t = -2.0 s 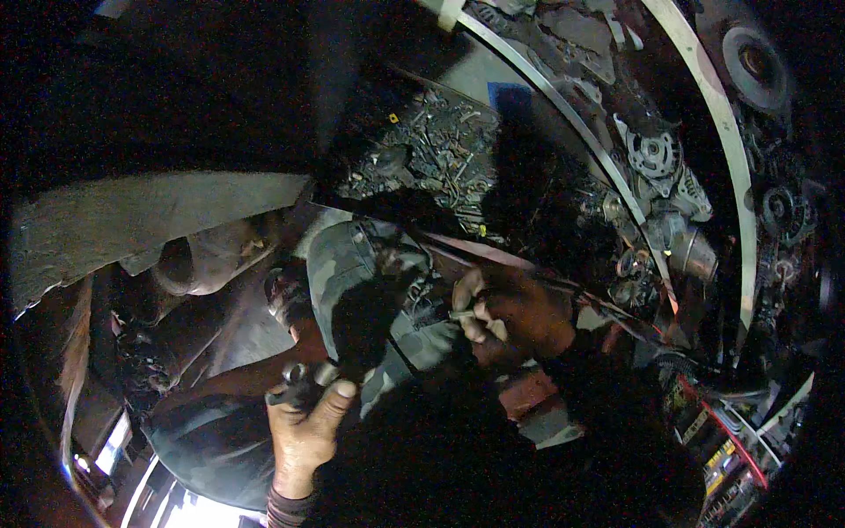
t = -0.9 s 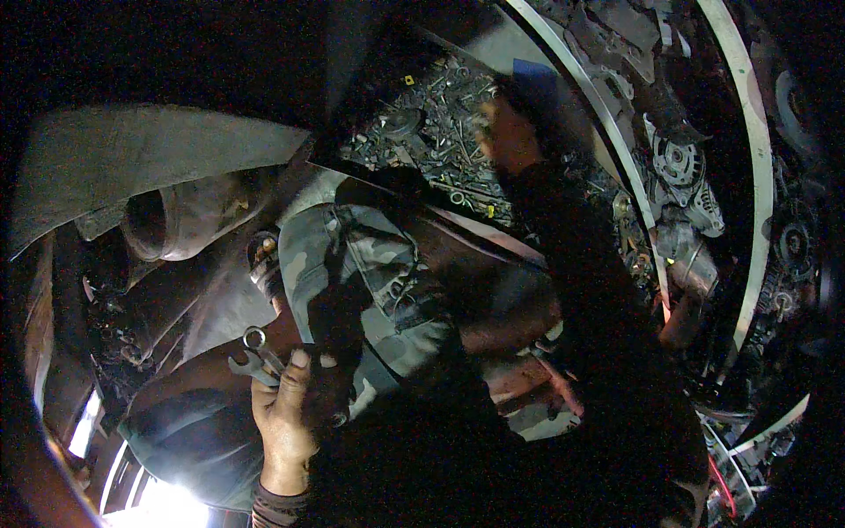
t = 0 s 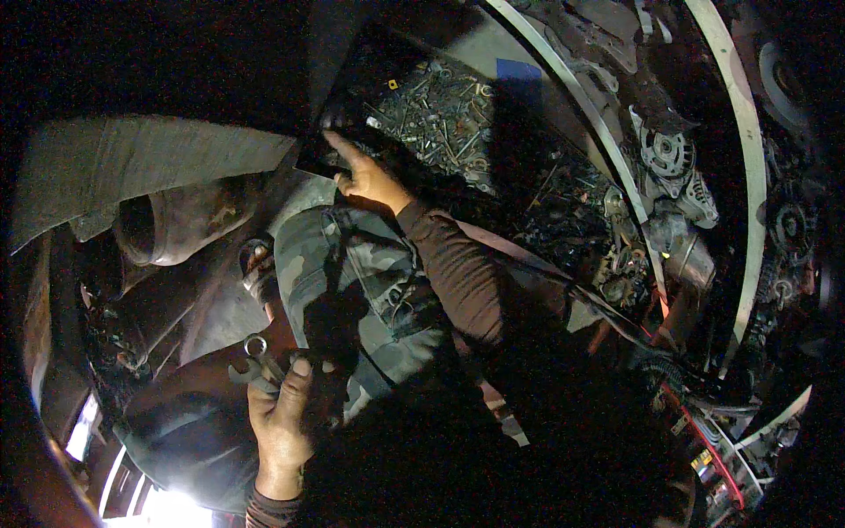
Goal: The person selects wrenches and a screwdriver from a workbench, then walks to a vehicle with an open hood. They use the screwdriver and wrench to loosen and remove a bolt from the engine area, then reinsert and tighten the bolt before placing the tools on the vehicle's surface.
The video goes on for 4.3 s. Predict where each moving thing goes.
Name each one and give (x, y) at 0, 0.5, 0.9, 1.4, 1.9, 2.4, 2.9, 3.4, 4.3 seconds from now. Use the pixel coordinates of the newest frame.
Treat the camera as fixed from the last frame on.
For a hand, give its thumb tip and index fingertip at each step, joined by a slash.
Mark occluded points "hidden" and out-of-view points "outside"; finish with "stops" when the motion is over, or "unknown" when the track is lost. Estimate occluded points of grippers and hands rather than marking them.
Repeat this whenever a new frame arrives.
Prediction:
bunch of silver combination wrenches: (275, 376) (266, 374) (271, 371) (282, 373) (271, 379) (275, 375) (275, 370) (292, 352) (340, 194)
small brass-colored bolt: hidden hidden hidden hidden hidden hidden hidden (438, 213) (519, 180)
left hand: (301, 361)/(304, 351) (293, 362)/(299, 347) (294, 358)/(297, 349) (308, 360)/(312, 350) (291, 363)/(294, 355) (299, 369)/(299, 355) (300, 359)/(300, 352) (351, 345)/(356, 311) (403, 141)/(401, 154)
right hand: (333, 178)/(324, 134) (509, 183)/(498, 167) (526, 177)/(528, 163) (449, 189)/(441, 168) (509, 177)/(518, 162) (482, 154)/(479, 136) (433, 191)/(425, 182) (432, 228)/(428, 200) (529, 178)/(503, 129)

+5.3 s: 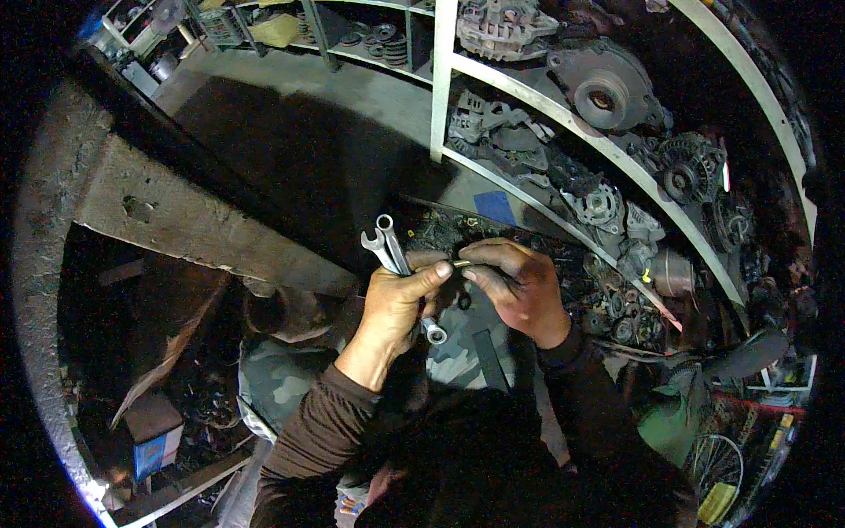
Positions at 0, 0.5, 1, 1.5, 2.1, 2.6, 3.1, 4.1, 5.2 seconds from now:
bunch of silver combination wrenches: (403, 277) (393, 290) (401, 301) (392, 307) (385, 306) (391, 302) (346, 285) hidden hidden
small brass-colored bolt: (459, 264) (444, 295) (450, 301) (438, 314) (423, 300) (415, 271) (391, 257) hidden hidden
left hand: (446, 267)/(445, 262) (434, 290)/(422, 284) (436, 306)/(427, 296) (428, 307)/(413, 299) (413, 288)/(405, 292) (398, 266)/(411, 267) (376, 250)/(380, 260) unknown
right hand: (467, 275)/(465, 258) (458, 277)/(457, 297) (457, 307)/(464, 272) (513, 269)/(507, 263) (546, 302)/(551, 304) (519, 267)/(518, 258) (392, 251)/(403, 260) unknown

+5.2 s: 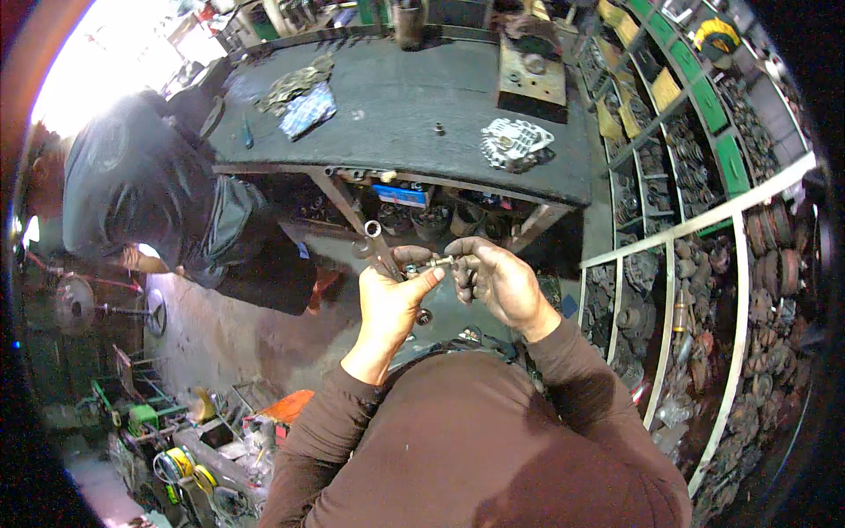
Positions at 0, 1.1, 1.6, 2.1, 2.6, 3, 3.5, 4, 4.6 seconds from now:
bunch of silver combination wrenches: (393, 272) (324, 303) (287, 352) (234, 410) (195, 402) (144, 355) (115, 301) (101, 257) (88, 220)
small brass-colored bolt: (441, 263) (324, 267) (281, 324) (229, 385) (172, 354) (143, 334) (113, 284) (101, 242) (89, 208)
left hand: (441, 271)/(423, 256) (311, 272)/(326, 275) (272, 329)/(286, 327) (226, 392)/(230, 386) (188, 386)/(190, 383) (141, 340)/(143, 337) (113, 288)/(118, 286) (101, 246)/(105, 244) (88, 211)/(92, 209)
right hand: (481, 245)/(449, 252) (324, 256)/(316, 249) (274, 319)/(281, 315) (217, 385)/(229, 374) (174, 384)/(183, 375) (140, 333)/(145, 327) (107, 281)/(113, 283) (98, 238)/(102, 238) (87, 206)/(89, 205)

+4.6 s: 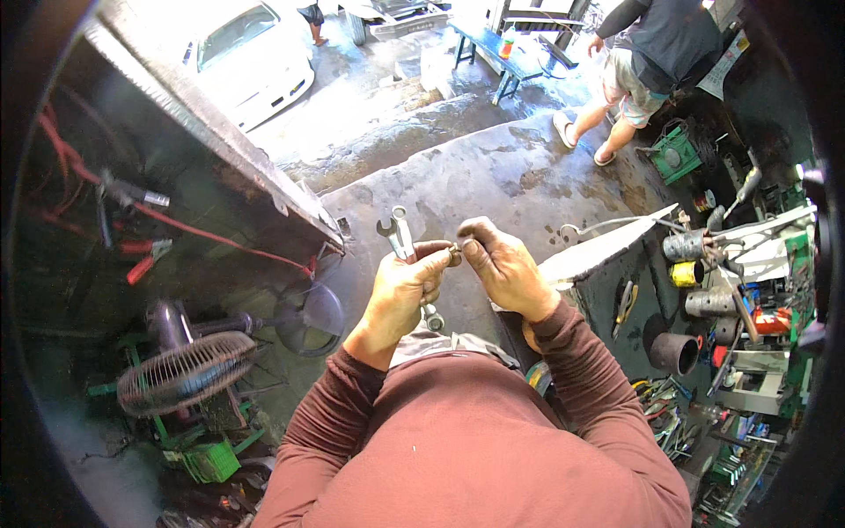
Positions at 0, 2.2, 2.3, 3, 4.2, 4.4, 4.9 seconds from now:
bunch of silver combination wrenches: (412, 267) (430, 14) (431, 14) (431, 12) (444, 8) (456, 11) (485, 22)
small brass-colored bolt: (456, 248) (451, 10) (452, 11) (451, 6) (459, 10) (469, 12) (505, 26)
left hand: (445, 251)/(451, 249) (453, 13)/(450, 16) (453, 13)/(450, 16) (453, 10)/(453, 13) (459, 11)/(459, 11) (467, 14)/(468, 14) (500, 22)/(507, 31)
right hand: (464, 246)/(467, 247) (456, 5)/(457, 6) (455, 5)/(457, 7) (453, 0)/(457, 4) (463, 5)/(464, 15) (472, 8)/(469, 17) (528, 42)/(514, 47)

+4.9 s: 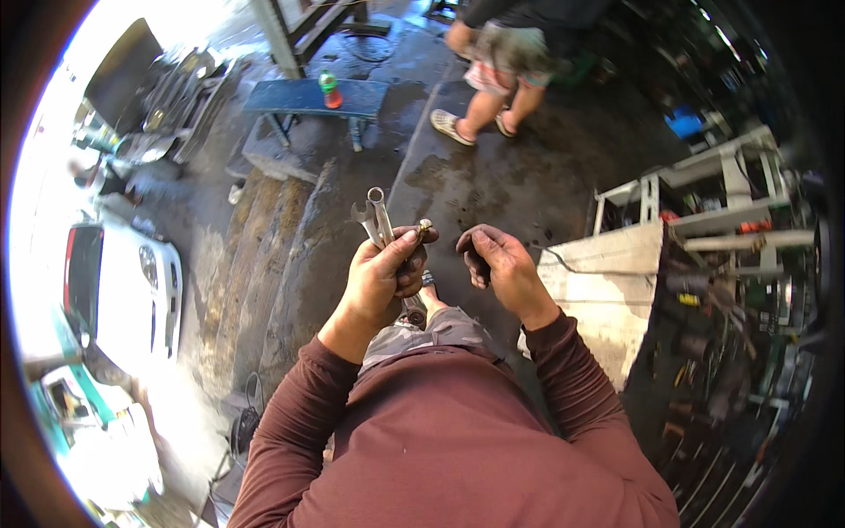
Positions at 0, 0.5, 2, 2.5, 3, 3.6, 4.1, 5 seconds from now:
bunch of silver combination wrenches: (392, 256) (566, 357) (679, 402) (686, 373) (697, 382) stops
small brass-colored bolt: (424, 228) (614, 358) hidden hidden hidden (746, 401) stops
steel vise handle: hidden hidden (700, 421) (700, 421) (700, 421) (700, 421) (673, 413) (700, 416)
left hand: (413, 233)/(433, 236) (588, 340)/(587, 355) (684, 401)/(680, 402) (684, 376)/(687, 372) (731, 399)/(735, 391) (738, 396)/(739, 391) stops
right hand: (476, 231)/(459, 254) (606, 366)/(586, 363) (673, 453)/(670, 453) (693, 439)/(690, 439) (738, 405)/(739, 399) (735, 413)/(737, 408) (671, 416)/(670, 409) (700, 422)/(704, 412)

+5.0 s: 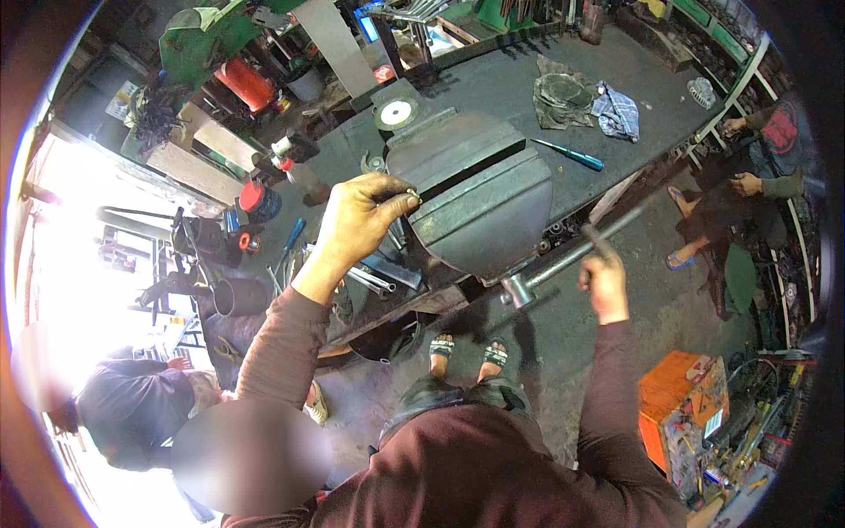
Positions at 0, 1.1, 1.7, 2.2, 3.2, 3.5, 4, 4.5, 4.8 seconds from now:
steel vise handle: (570, 259) (590, 252) (504, 295) stops
single silver combination wrench: (275, 281) (275, 281) (275, 281) (281, 279) (377, 252) (405, 249) (378, 283) (284, 293) (278, 296)
left hand: (408, 204)/(406, 194) (359, 344)/(359, 338) (322, 319)/(316, 315) (294, 283)/(288, 288) (349, 272)/(341, 242) (367, 270)/(359, 243) (378, 303)/(369, 301) (294, 297)/(284, 293) (308, 271)/(300, 269)
right hand: (565, 274)/(564, 245) (575, 245)/(568, 222) (574, 323)/(584, 308) (486, 350)/(489, 335) (415, 250)/(404, 245) (446, 244)/(430, 240) (404, 288)/(409, 259) (455, 322)/(457, 302) (449, 336)/(452, 316)

